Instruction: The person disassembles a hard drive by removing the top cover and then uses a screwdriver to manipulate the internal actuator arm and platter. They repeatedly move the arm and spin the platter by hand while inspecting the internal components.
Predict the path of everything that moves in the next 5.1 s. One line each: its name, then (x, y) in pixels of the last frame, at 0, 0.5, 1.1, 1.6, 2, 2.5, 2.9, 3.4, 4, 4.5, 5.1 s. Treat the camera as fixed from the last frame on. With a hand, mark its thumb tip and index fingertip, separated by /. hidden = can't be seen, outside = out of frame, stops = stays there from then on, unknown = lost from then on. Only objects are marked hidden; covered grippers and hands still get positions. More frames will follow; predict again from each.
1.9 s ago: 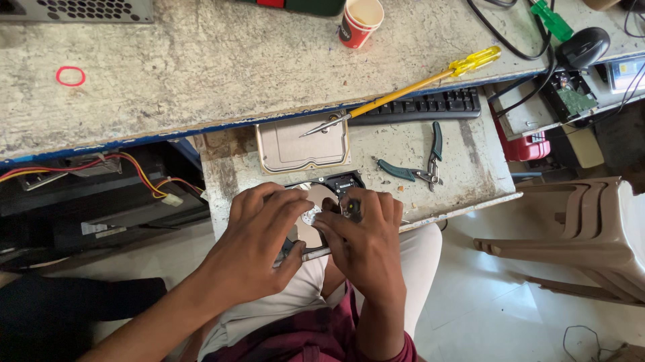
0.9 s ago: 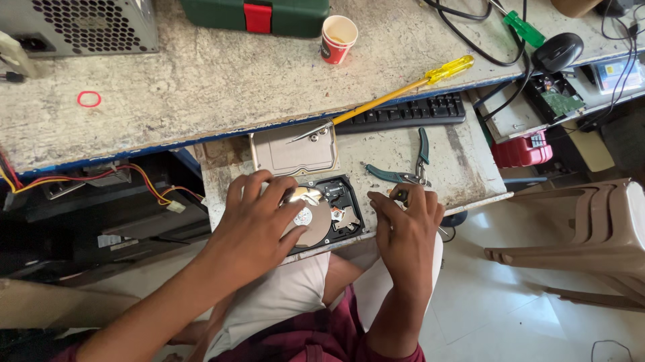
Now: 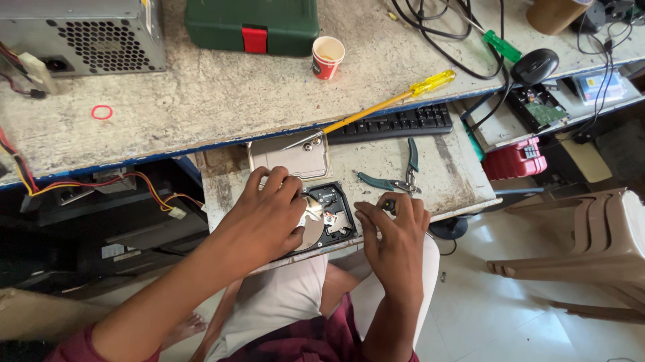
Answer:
small black precision screwdriver: (389, 205) (396, 207) (400, 213) (423, 235) (428, 212) (407, 198) (394, 196) (390, 202) (386, 211) stops
mirror-like hard drive platter: (300, 221) (300, 221) (300, 221) (300, 221) (300, 221) (300, 221) (300, 221) (300, 221) (290, 219) (292, 218) (283, 226)
small round silver spindle clamp: hidden hidden hidden (311, 229) (307, 231) (254, 232) (244, 231) hidden hidden hidden hidden
left hand: (298, 234)/(292, 213) (291, 235)/(310, 210) (301, 234)/(320, 212) (301, 243)/(325, 216) (298, 235)/(320, 218) (243, 240)/(265, 214) (240, 242)/(255, 219) (291, 263)/(270, 203) (291, 263)/(269, 191) stops
right hand: (360, 216)/(358, 204) (366, 217)/(363, 206) (367, 220)/(365, 211) (404, 229)/(392, 221) (428, 205)/(468, 193) (420, 192)/(440, 178) (411, 190)/(428, 177) (356, 209)/(358, 203) (322, 211)/(323, 204) (320, 213)/(321, 205) (304, 241)/(309, 239)

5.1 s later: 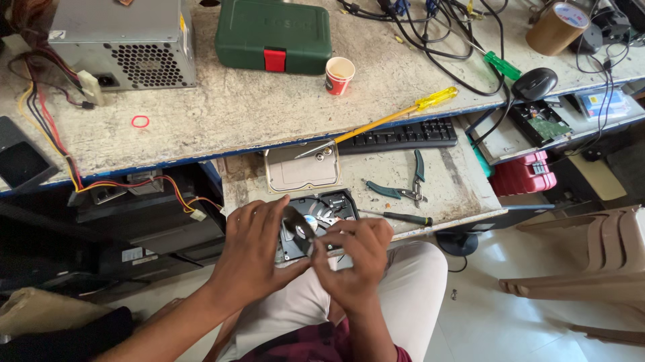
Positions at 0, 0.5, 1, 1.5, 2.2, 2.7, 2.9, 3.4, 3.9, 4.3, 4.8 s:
mirror-like hard drive platter: (299, 230) (289, 233) (303, 244) (270, 206) (296, 222) (303, 233) (306, 234) (307, 231) (305, 227) (309, 232) (311, 234)
small white cleaning wad: hidden hidden hidden hidden hidden hidden hidden (322, 251) (311, 259) (303, 265) (305, 269)
left hand: (309, 262)/(284, 196) (294, 268)/(280, 198) (293, 276)/(293, 202) (274, 247)/(251, 176) (295, 266)/(272, 192) (299, 277)/(279, 203) (302, 280)/(282, 205) (306, 272)/(281, 203) (307, 275)/(281, 199) (307, 280)/(289, 203) (306, 278)/(291, 205)
right hand: (319, 243)/(324, 241) (291, 259)/(295, 260) (299, 283)/(323, 213) (321, 235)/(332, 220) (281, 239)/(285, 205) (282, 231)/(288, 199) (288, 227)/(291, 200) (337, 255)/(330, 250) (326, 270)/(313, 256) (323, 284)/(306, 265) (327, 285)/(311, 268)

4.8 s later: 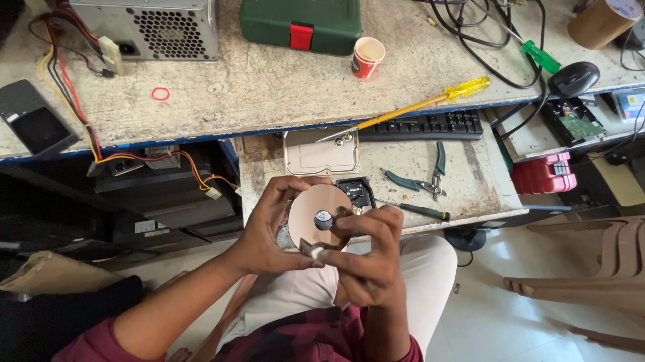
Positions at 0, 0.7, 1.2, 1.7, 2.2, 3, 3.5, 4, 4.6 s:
mirror-like hard drive platter: (322, 219) (323, 219) (323, 221) (323, 221) (323, 220) (322, 218) (327, 227) (336, 248) (339, 249)
small white cleaning wad: (317, 254) (334, 249) (330, 250) (342, 237) (334, 240) (330, 239) (339, 237) (347, 225) (347, 221)
left hand: (318, 264)/(307, 189) (321, 263)/(304, 192) (324, 267)/(307, 195) (322, 264)/(306, 195) (322, 265)/(307, 193) (322, 262)/(306, 189) (323, 269)/(312, 201) (323, 284)/(331, 222) (323, 282)/(331, 222)
right hand: (339, 272)/(324, 255) (352, 267)/(341, 249) (341, 267)/(338, 252) (347, 250)/(349, 238) (343, 257)/(341, 243) (343, 244)/(340, 245) (344, 242)/(368, 204) (349, 228)/(387, 192) (350, 225)/(391, 194)

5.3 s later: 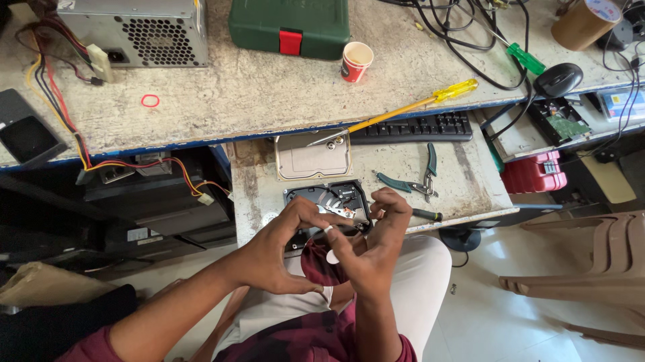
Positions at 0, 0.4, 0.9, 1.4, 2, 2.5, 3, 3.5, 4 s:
mirror-like hard drive platter: (333, 255) (332, 257) (330, 251) (331, 245) (324, 224) (327, 224) (326, 224) (329, 233) (331, 232)
left hand: (322, 288)/(323, 226) (323, 288)/(323, 228) (320, 288)/(315, 223) (318, 282)/(315, 213) (320, 264)/(303, 201) (318, 266)/(303, 200) (321, 265)/(304, 200) (319, 275)/(305, 208) (323, 274)/(312, 206)
right hand: (332, 232)/(380, 194) (322, 236)/(368, 190) (330, 232)/(336, 220) (319, 258)/(316, 228) (387, 236)/(378, 218) (340, 293)/(343, 294) (334, 306)/(314, 286) (323, 309)/(297, 282) (319, 304)/(299, 279)

